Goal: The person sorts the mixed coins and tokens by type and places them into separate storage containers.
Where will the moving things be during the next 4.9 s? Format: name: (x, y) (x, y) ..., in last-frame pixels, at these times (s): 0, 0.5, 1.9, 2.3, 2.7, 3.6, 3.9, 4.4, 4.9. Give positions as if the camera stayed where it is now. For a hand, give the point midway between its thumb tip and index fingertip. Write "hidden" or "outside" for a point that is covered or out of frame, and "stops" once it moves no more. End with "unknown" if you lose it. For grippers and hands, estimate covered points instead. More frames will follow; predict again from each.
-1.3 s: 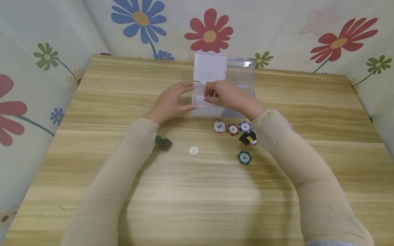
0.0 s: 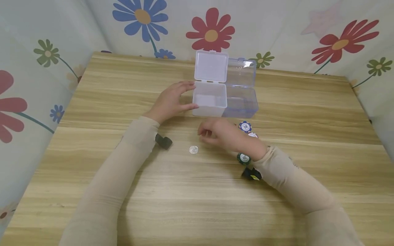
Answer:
silver coin: (194, 150) (194, 150) (192, 149) (192, 149) (192, 148) hidden hidden (207, 110) (208, 100)
right hand: (197, 136) (192, 145) (189, 147) (189, 146) (189, 147) (194, 138) (199, 128) (204, 109) (205, 98)

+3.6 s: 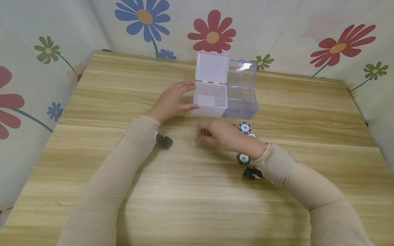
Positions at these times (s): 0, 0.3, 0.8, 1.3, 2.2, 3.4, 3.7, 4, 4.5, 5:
silver coin: hidden hidden (208, 110) (209, 100) (207, 102) hidden hidden hidden hidden (208, 104)
right hand: (195, 138) (200, 128) (205, 109) (207, 99) (203, 100) (203, 101) (203, 99) (204, 98) (204, 98) (210, 97)

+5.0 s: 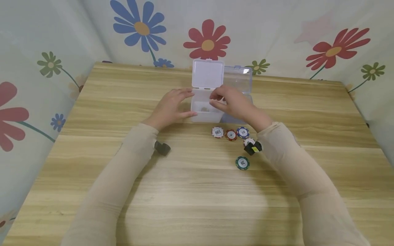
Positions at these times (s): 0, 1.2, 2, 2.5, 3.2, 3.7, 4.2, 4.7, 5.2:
green poker chip: (243, 163) (243, 163) (243, 163) (243, 163) (243, 163) (241, 163) (241, 163) (240, 158) (236, 146)
left hand: (192, 104) (212, 118) (218, 135) (226, 148) (236, 159) (235, 163) (235, 162) (235, 158) (232, 147)
right hand: (206, 103) (239, 105) (243, 108) stops

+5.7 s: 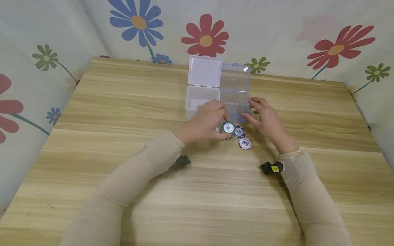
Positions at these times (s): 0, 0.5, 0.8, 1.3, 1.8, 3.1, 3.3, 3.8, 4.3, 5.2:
green poker chip: (228, 128) (227, 111) (229, 105) (230, 103) (231, 105) (227, 113) stops
left hand: (223, 129) (222, 112) (223, 106) (225, 104) (225, 107) (232, 119) (230, 124) (221, 132) (211, 132) (208, 132)

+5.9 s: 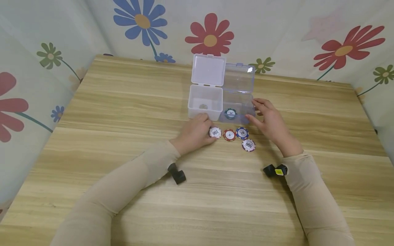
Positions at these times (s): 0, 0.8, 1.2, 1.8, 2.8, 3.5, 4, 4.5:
white 100 poker chip: (215, 133) (218, 134) (220, 134) (222, 128) (235, 109) (241, 107) (243, 107) hidden
left hand: (210, 134) (213, 135) (214, 134) (217, 128) (229, 110) (236, 109) stops

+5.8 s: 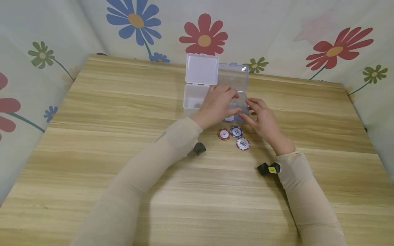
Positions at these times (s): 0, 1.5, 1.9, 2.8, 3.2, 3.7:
left hand: (234, 105) (225, 131) (223, 132) (220, 135) stops

